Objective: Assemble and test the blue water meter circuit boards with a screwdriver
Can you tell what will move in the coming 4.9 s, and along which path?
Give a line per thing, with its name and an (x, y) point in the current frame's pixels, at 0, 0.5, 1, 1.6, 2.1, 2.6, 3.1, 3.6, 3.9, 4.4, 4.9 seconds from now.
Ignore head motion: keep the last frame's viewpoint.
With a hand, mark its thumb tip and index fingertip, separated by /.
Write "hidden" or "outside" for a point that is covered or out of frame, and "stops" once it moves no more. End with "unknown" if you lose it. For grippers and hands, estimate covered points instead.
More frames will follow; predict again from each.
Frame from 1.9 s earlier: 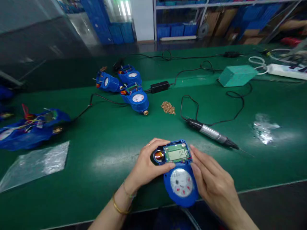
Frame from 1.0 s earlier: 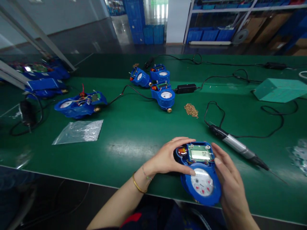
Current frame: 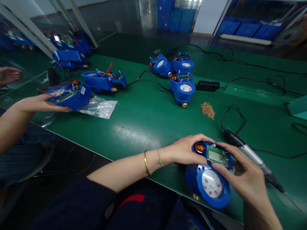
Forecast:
left hand: (209, 165)/(216, 144) (208, 163)/(216, 144) (201, 158)/(199, 152) (208, 159)/(203, 161) (204, 157)/(195, 144) (208, 167)/(214, 143) (209, 167)/(211, 146) (220, 172)/(221, 146) (218, 167)/(219, 145) (217, 166)/(219, 145) (213, 168)/(216, 145)
right hand: (213, 162)/(217, 145) (208, 162)/(213, 141) (207, 160)/(217, 143) (207, 160)/(216, 144) (207, 160)/(214, 145) (206, 159)/(211, 146) (232, 166)/(230, 145) (222, 166)/(226, 148) (222, 168)/(224, 146) (216, 161)/(220, 145) (235, 137)/(229, 128)

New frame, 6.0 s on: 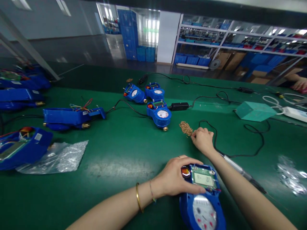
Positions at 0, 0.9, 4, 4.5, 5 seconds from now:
silver and black electric screwdriver: (235, 166) (235, 166) hidden hidden (227, 129)
left hand: (210, 198)/(205, 167) (209, 196)/(195, 164) (207, 196)/(196, 163) (206, 196)/(196, 164) (210, 199)/(200, 166)
right hand: (189, 134)/(192, 135) (191, 163)/(195, 163) unknown

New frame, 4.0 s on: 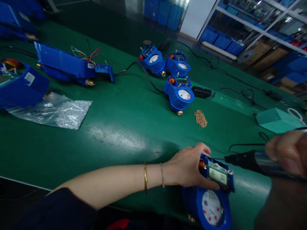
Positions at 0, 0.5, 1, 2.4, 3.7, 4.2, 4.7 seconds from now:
silver and black electric screwdriver: hidden hidden (285, 132) (295, 143) hidden outside outside
left hand: (220, 192)/(211, 156) (218, 192)/(210, 157) (223, 196)/(216, 161) (198, 143)/(196, 142) (204, 189)/(204, 160) (208, 187)/(203, 163) (208, 185)/(202, 163)

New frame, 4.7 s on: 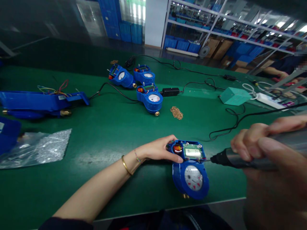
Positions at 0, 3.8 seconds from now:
blue water meter with LCD board: (190, 169) (87, 82)
blue water meter with loose wires: (8, 135) outside
left hand: (184, 163)/(180, 149) outside

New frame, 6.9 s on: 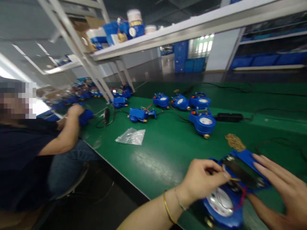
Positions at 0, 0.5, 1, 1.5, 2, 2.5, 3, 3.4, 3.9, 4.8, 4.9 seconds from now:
blue water meter with loose wires: (229, 192) (234, 191) (228, 187) (220, 182) (226, 185) (231, 187) (240, 190) (242, 192) (246, 194) (242, 192) (241, 192)
left hand: (242, 179)/(228, 183) (244, 177)/(228, 170) (236, 167)/(226, 171) (223, 163)/(216, 166) (238, 173)/(229, 179) (241, 178)/(230, 180) (247, 177)/(234, 183) (248, 179)/(233, 177) (247, 180)/(236, 180) (242, 178)/(234, 183) (240, 177)/(232, 181)
right hand: (243, 180)/(250, 164) (251, 181)/(271, 168) (248, 180)/(268, 169) (245, 178)/(253, 169) (242, 183)/(265, 170) (248, 184)/(274, 176) (254, 187)/(286, 181) (258, 189)/(292, 183) (261, 189)/(298, 187) (254, 188)/(293, 182) (252, 187)/(292, 182)

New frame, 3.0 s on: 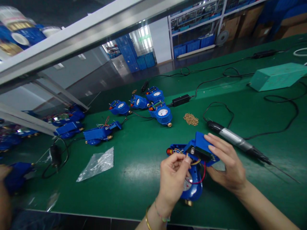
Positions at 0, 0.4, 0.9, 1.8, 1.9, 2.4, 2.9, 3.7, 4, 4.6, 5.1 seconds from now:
left hand: (194, 157)/(190, 165) (195, 157)/(188, 160) (195, 158)/(191, 162) (192, 159)/(190, 165) (191, 158)/(189, 165) (192, 158)/(190, 164) (194, 157)/(192, 164) (197, 159)/(193, 162) (198, 159)/(194, 164) (192, 159)/(196, 160) (192, 159)/(195, 168)
right hand: (204, 158)/(211, 149) (206, 158)/(214, 148) (208, 158)/(217, 150) (205, 159)/(215, 147) (204, 159)/(214, 147) (204, 158)/(216, 147) (205, 159)/(217, 147) (206, 161)/(217, 147) (205, 162)/(219, 147) (205, 161)/(218, 146) (205, 163)/(215, 146)

